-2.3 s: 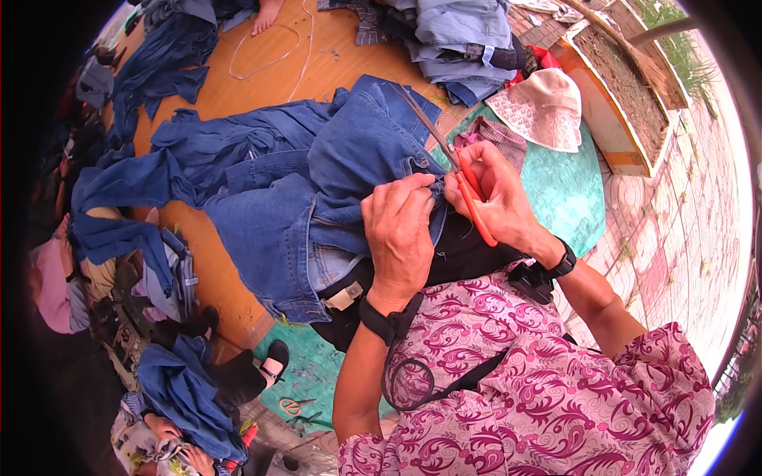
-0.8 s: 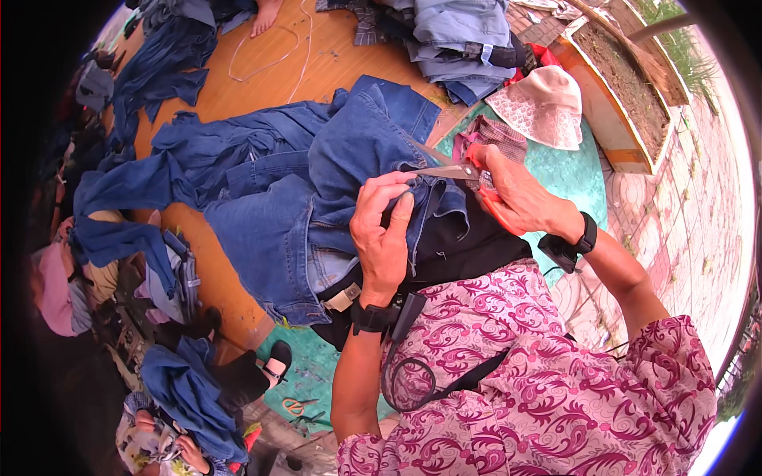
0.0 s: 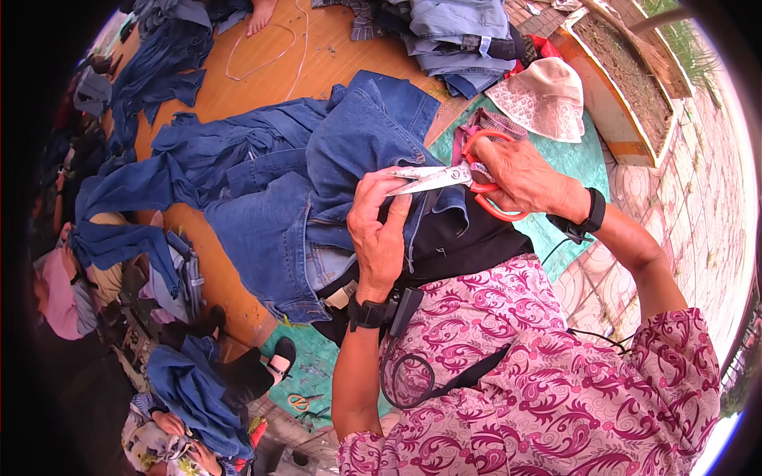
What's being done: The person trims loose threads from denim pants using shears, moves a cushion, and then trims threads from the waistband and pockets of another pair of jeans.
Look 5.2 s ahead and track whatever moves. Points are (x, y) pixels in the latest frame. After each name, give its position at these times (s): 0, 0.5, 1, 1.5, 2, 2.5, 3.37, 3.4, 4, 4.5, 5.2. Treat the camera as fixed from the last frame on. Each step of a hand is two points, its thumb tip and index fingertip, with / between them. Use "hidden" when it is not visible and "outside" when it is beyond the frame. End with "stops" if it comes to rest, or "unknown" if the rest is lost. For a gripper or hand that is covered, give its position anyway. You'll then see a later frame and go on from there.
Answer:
red-handled shears: (464, 176) (498, 158) (516, 178) hidden hidden hidden hidden hidden hidden hidden hidden
blue jeans with green string tag: (324, 194) (322, 194) (311, 203) (304, 205) (289, 216) (279, 231) (278, 242) (275, 244) (289, 270) (271, 294) (278, 257)
left hand: (409, 189)/(406, 183) (405, 187)/(407, 182) (409, 210)/(397, 205) (378, 211)/(374, 187) (316, 235)/(302, 204) (360, 271)/(368, 271) (294, 268)/(298, 257) (293, 268)/(298, 257) (320, 253)/(327, 237) (313, 282)/(332, 258) (287, 302)/(312, 275)
right hand: (478, 187)/(476, 154) (481, 155)/(496, 142) (515, 164)/(529, 166) (455, 150)/(450, 133) (380, 218)/(369, 189) (341, 178)/(340, 157) (353, 269)/(342, 247) (348, 269)/(336, 250) (349, 235)/(347, 238) (318, 331)/(331, 321) (241, 170)/(239, 159)

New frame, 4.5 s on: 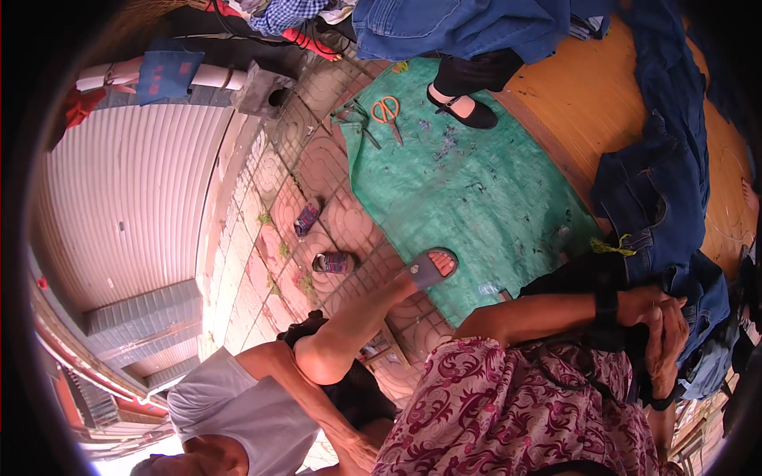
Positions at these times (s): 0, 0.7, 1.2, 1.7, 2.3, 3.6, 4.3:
blue jeans with green string tag: (667, 244) (654, 219) (658, 215) (655, 224) (657, 229) (656, 234) (651, 228)
left hand: (671, 301)/(675, 317) (669, 274)/(669, 293) (631, 226)/(639, 238) (636, 229)/(637, 238) (638, 231)/(639, 240) (329, 225)/(323, 235) (520, 214)/(510, 209)
right hand: (655, 308)/(651, 313) (710, 217)/(711, 210) (706, 227)/(707, 223) (709, 251)/(712, 242) (711, 272)/(715, 265) (715, 283)/(719, 276) (714, 272)/(717, 264)

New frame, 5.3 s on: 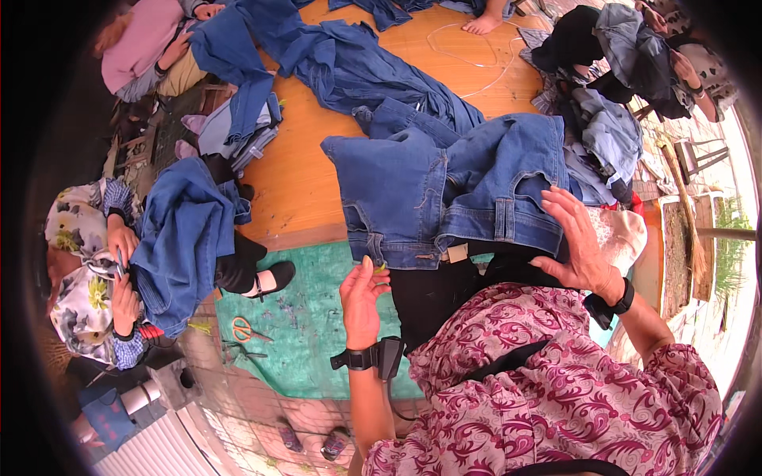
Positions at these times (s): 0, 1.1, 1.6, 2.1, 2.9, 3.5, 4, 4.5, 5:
blue jeans with green string tag: (450, 188) (531, 94) (473, 207) (478, 201) (484, 187) (495, 193) (446, 218) (418, 247) (433, 232)
left hand: (365, 260)/(377, 265) (328, 104)/(328, 98) (397, 268)/(405, 260) (402, 277)/(413, 277) (411, 254)/(418, 258) (415, 251)/(422, 257) (389, 299)/(403, 303) (390, 326)/(409, 325) (391, 313)/(413, 310)
right hand: (543, 240)/(550, 195) (677, 130)/(675, 106) (581, 237)/(586, 220) (546, 183)/(546, 165) (555, 179)/(557, 166) (557, 174)/(558, 165) (462, 151)/(464, 147) (422, 163)/(427, 158) (445, 145)/(449, 140)

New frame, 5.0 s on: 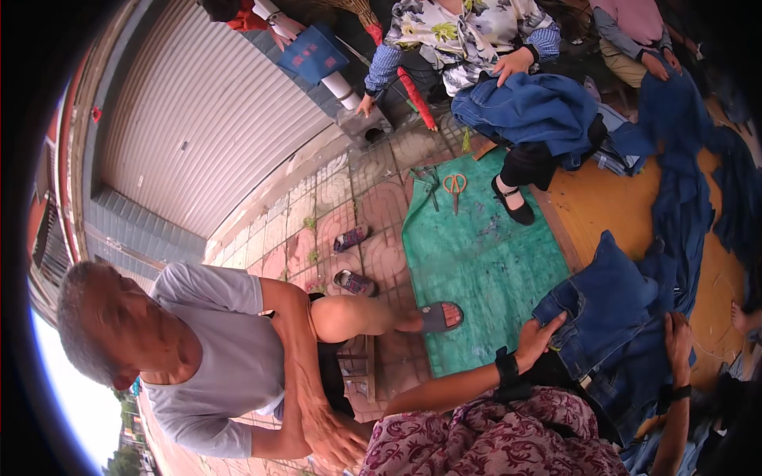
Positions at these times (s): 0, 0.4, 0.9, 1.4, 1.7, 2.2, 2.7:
left hand: (563, 312)/(559, 331) (564, 313)/(564, 328) (552, 315)/(551, 328) (415, 317)/(410, 317) (456, 329)/(445, 327) (400, 344)/(395, 343) (418, 334)/(410, 327)
right hand: (671, 314)/(672, 317) (677, 316)/(678, 316) (686, 330)/(687, 329) (690, 337)/(691, 335) (688, 335)/(690, 333) (683, 323)/(684, 323) (672, 314)/(675, 318)

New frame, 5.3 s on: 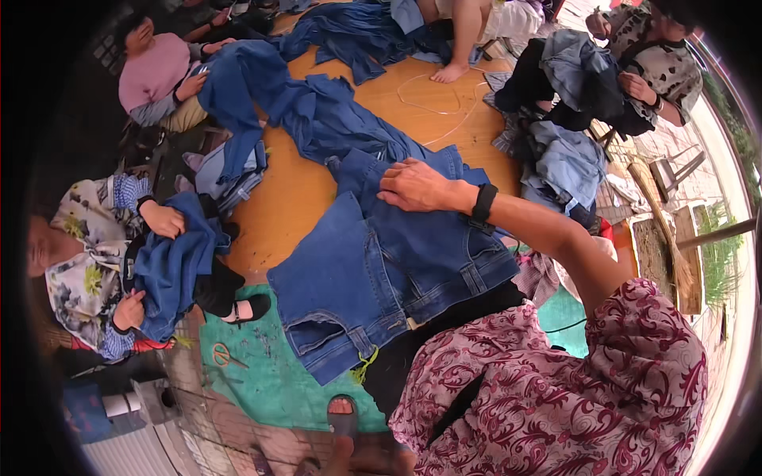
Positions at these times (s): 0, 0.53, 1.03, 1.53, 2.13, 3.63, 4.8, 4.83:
blue jeans with green string tag: (381, 262) (411, 204) (402, 188) (408, 199) (409, 207) (388, 209) (375, 260) (381, 253)
left hand: (327, 442)/(334, 435) outside outside outside outside outside (434, 440)/(440, 421) (425, 437)/(432, 419)
right hand: (390, 190)/(400, 184) (409, 150)/(405, 139) (388, 152)/(387, 145) (393, 157)/(392, 150) (388, 164)/(387, 154) (368, 171)/(367, 162) (404, 212)/(372, 196) (409, 230)/(371, 210)

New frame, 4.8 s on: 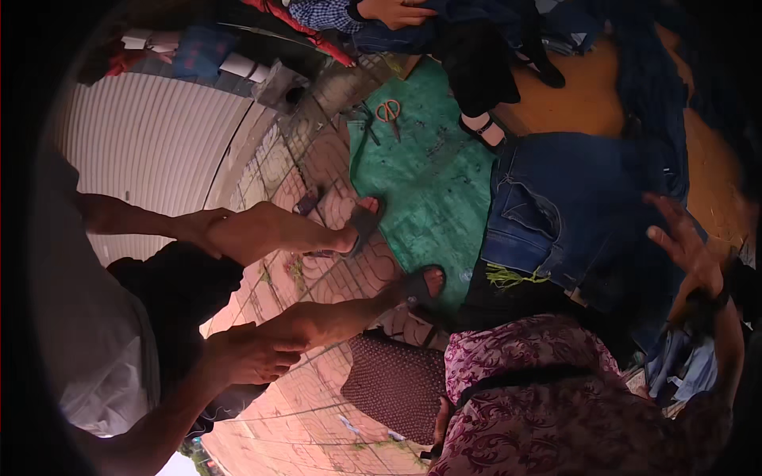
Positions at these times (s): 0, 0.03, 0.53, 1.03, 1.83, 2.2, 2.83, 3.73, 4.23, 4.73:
blue jeans with green string tag: (583, 220) (596, 224) (625, 235) (665, 177) (665, 177) (665, 177) (665, 177) (665, 177) hidden hidden
left hand: (444, 365)/(462, 359) (444, 356)/(462, 351) (422, 310)/(423, 302) (444, 176)/(423, 153) (493, 167)/(490, 158) (488, 198)/(481, 191) (447, 303)/(440, 310) (458, 423)/(464, 426) (492, 421)/(499, 423) (585, 377)/(591, 374)
right hand: (652, 237)/(649, 196) (642, 252)/(641, 205) (658, 225)/(662, 206) (697, 254)/(701, 236) (700, 298)/(693, 283) (687, 285)/(681, 274) (694, 278)/(695, 274) (538, 246)/(541, 246) (505, 257)/(514, 254) (483, 252)/(492, 250)

